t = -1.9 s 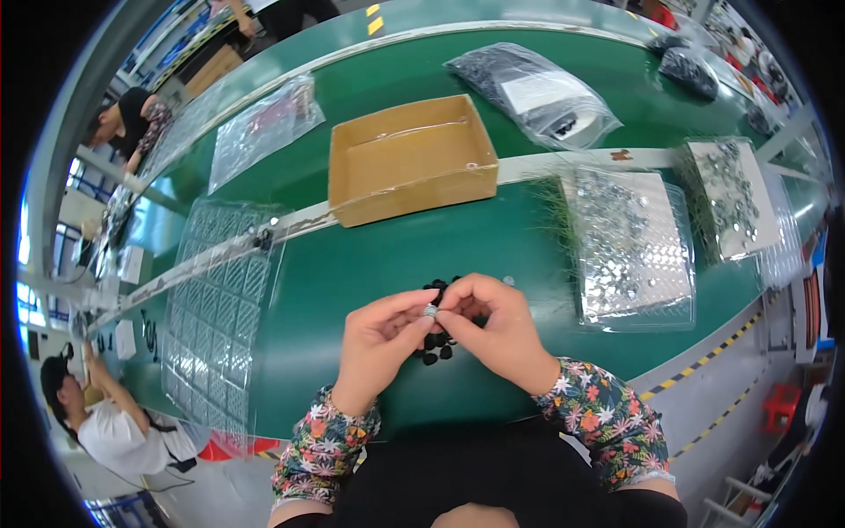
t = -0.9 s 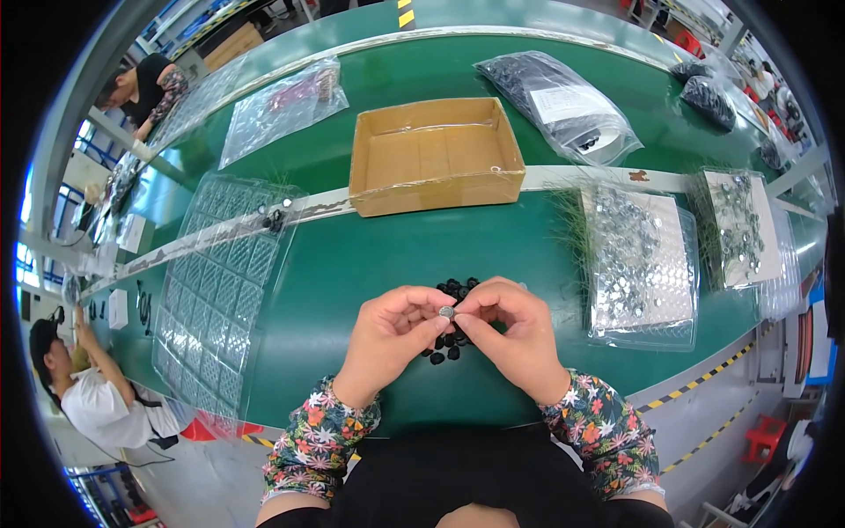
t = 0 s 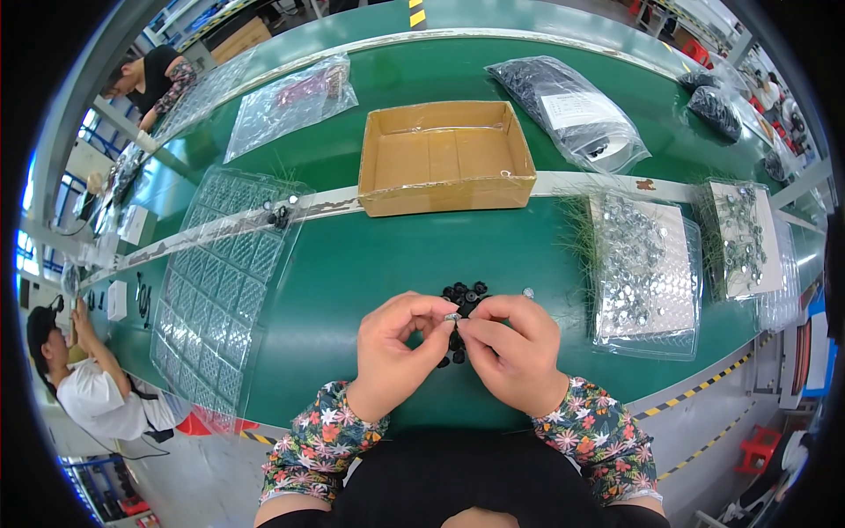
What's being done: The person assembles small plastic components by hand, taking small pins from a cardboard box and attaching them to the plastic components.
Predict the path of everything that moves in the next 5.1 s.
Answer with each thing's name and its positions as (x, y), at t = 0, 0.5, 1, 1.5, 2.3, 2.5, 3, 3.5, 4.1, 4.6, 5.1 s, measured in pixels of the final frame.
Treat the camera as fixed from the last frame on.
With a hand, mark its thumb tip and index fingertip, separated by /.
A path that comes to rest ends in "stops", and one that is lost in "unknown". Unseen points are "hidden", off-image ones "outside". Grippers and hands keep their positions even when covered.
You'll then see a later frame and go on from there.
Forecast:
small silver disc with thin wires: (452, 317) (452, 315) (453, 316) (456, 316) (450, 311) (450, 311) (448, 311) (443, 315) (450, 336) (457, 329) (447, 322)
left hand: (449, 326)/(454, 309) (454, 326)/(465, 301) (453, 324)/(458, 300) (452, 323)/(455, 308) (449, 323)/(457, 297) (445, 321)/(453, 300) (449, 320)/(454, 297) (448, 319)/(444, 298) (452, 340)/(447, 328) (458, 336)/(462, 318) (452, 333)/(462, 315)

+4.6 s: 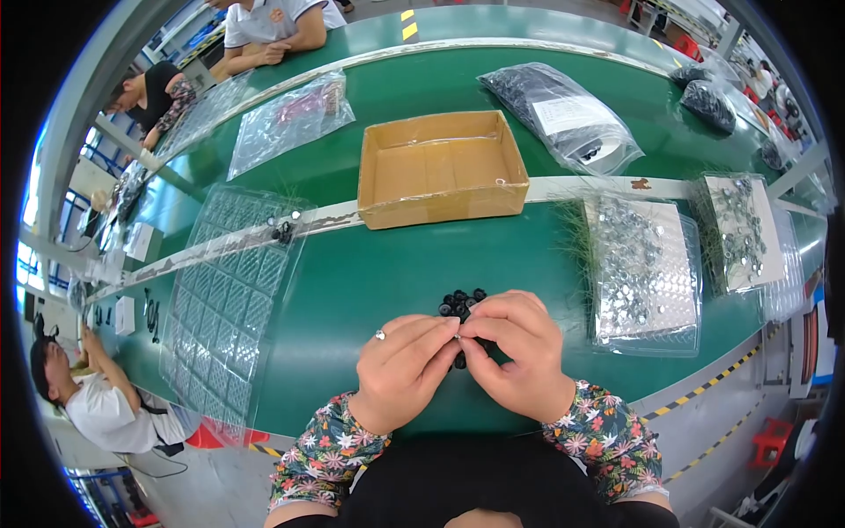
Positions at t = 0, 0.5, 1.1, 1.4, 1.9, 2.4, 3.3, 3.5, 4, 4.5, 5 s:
small silver disc with thin wires: (457, 335) (447, 329) (436, 322) (376, 296) (405, 312) (401, 304) (403, 308) (418, 310) (446, 321) (489, 307) (614, 286)
small white backing ring: hidden hidden (468, 314) (495, 273) (496, 261) (492, 219) (482, 148) stops
left hand: (459, 342)/(461, 324) (453, 339)/(461, 321) (441, 334)/(443, 308) (385, 313)/(380, 283) (410, 327)/(408, 301) (406, 317)/(403, 293) (406, 318)/(408, 297) (418, 315)/(424, 298) (446, 323)/(457, 313) (456, 307)/(475, 289) (489, 307)/(498, 295)
right hand: (474, 339)/(479, 331) (475, 336)/(481, 332) (490, 316)/(493, 314) (516, 279)/(516, 276) (514, 265)/(516, 262) (495, 172)/(500, 173) (464, 287)/(467, 281) (453, 329)/(444, 315) (477, 327)/(473, 322) (514, 309)/(516, 300) (608, 306)/(614, 273)

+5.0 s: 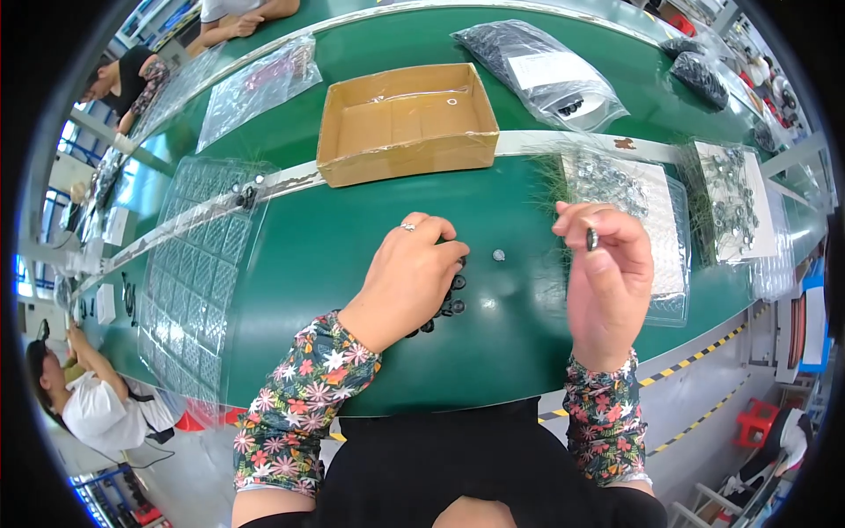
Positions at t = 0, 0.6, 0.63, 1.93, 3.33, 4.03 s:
small silver disc with thin wires: (591, 239) (473, 268) (464, 273) (438, 293) (428, 299) (427, 303)
round black plastic cap: hidden (426, 272) (421, 273) (422, 292) (424, 297) (423, 302)
left hand: (458, 266)/(467, 253) (427, 272)/(430, 265) (423, 274)/(428, 267) (414, 294)/(434, 277) (415, 302)/(430, 284) (421, 309)/(434, 291)
right hand: (585, 262)/(592, 224) (483, 278)/(489, 257) (476, 283)/(482, 262) (451, 302)/(454, 283) (448, 310)/(448, 289) (451, 315)/(448, 293)

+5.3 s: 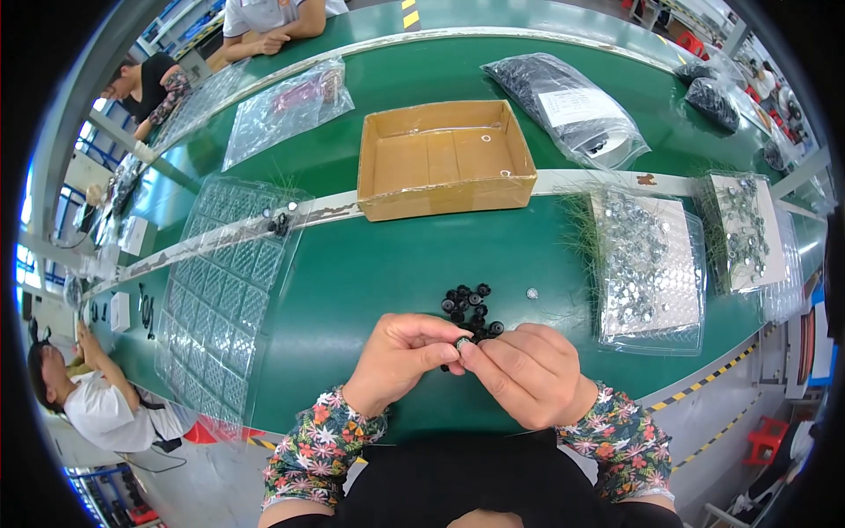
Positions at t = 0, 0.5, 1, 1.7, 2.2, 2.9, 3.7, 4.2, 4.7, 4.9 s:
left hand: (456, 351)/(468, 336) (455, 346)/(466, 330) (467, 343)/(478, 322) (465, 328)/(476, 312) (467, 339)/(481, 317) (467, 337)/(478, 316) (474, 341)/(485, 329) (462, 334)/(479, 315) (466, 341)/(472, 312) (474, 350)/(478, 320)
right hand: (486, 366)/(481, 345) (478, 358)/(475, 335) (483, 333)/(493, 319) (482, 326)/(490, 316) (485, 329)/(498, 316) (480, 331)/(492, 320) (492, 341)/(495, 337) (496, 322)/(495, 313) (494, 331)/(488, 318) (485, 339)/(487, 327)

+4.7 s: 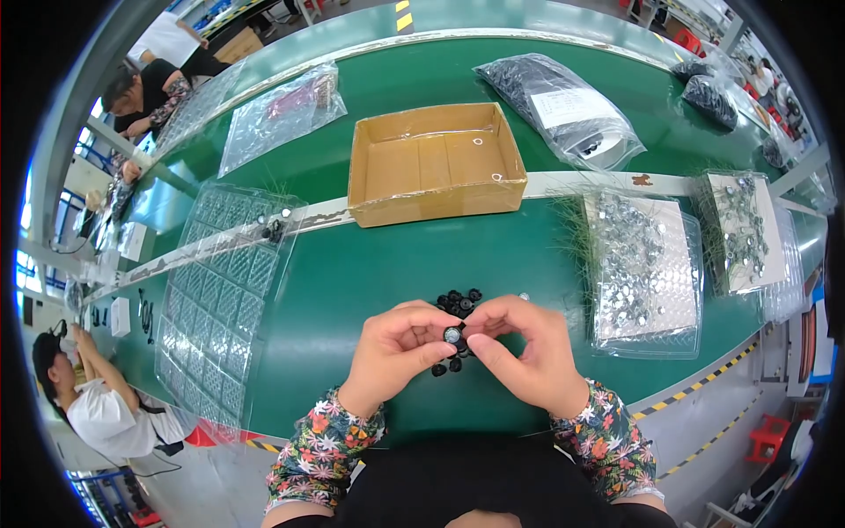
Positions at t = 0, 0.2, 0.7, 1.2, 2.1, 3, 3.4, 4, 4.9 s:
small silver disc with thin wires: (452, 334) (460, 342) (462, 332) (465, 322) (463, 326) (449, 321) (449, 329) (438, 320) (434, 328)
round black plastic cap: (452, 334) (460, 342) (469, 342) (465, 322) (463, 326) (449, 321) (449, 329) (438, 320) (434, 328)
left hand: (457, 347)/(463, 318) (465, 356)/(468, 326) (463, 356)/(467, 335) (460, 337)/(468, 309) (457, 338)/(469, 317) (450, 330)/(455, 312) (450, 335)/(457, 319) (442, 322)/(453, 297) (440, 337)/(446, 313)
right hand: (483, 337)/(478, 324) (475, 345)/(478, 333) (473, 347)/(472, 333) (473, 327)/(483, 316) (470, 326)/(480, 326) (462, 331)/(467, 322) (465, 338)/(474, 330) (461, 338)/(460, 317) (469, 336)/(472, 330)

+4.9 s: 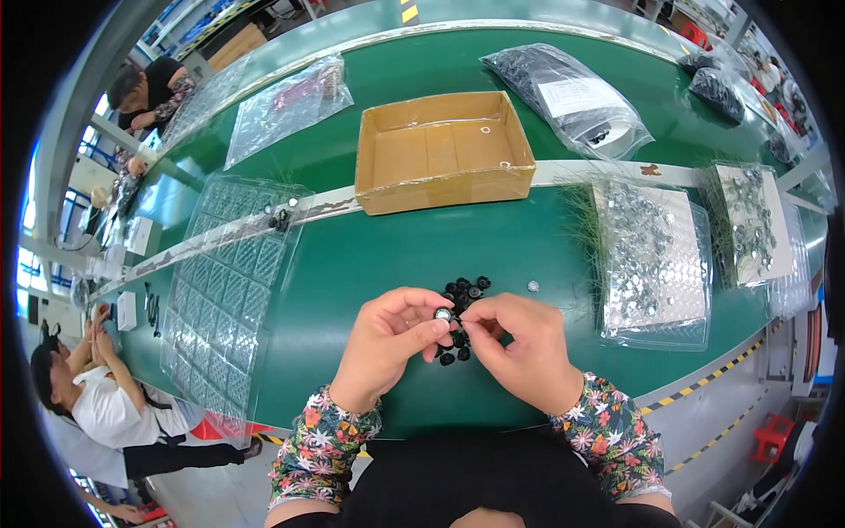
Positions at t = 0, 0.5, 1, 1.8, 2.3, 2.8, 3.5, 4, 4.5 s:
left hand: (448, 325)/(455, 301) (452, 334)/(461, 303) (458, 328)/(463, 299) (466, 330)/(466, 301) (462, 328)/(465, 301) (462, 329)/(463, 305) (466, 337)/(466, 314) stops

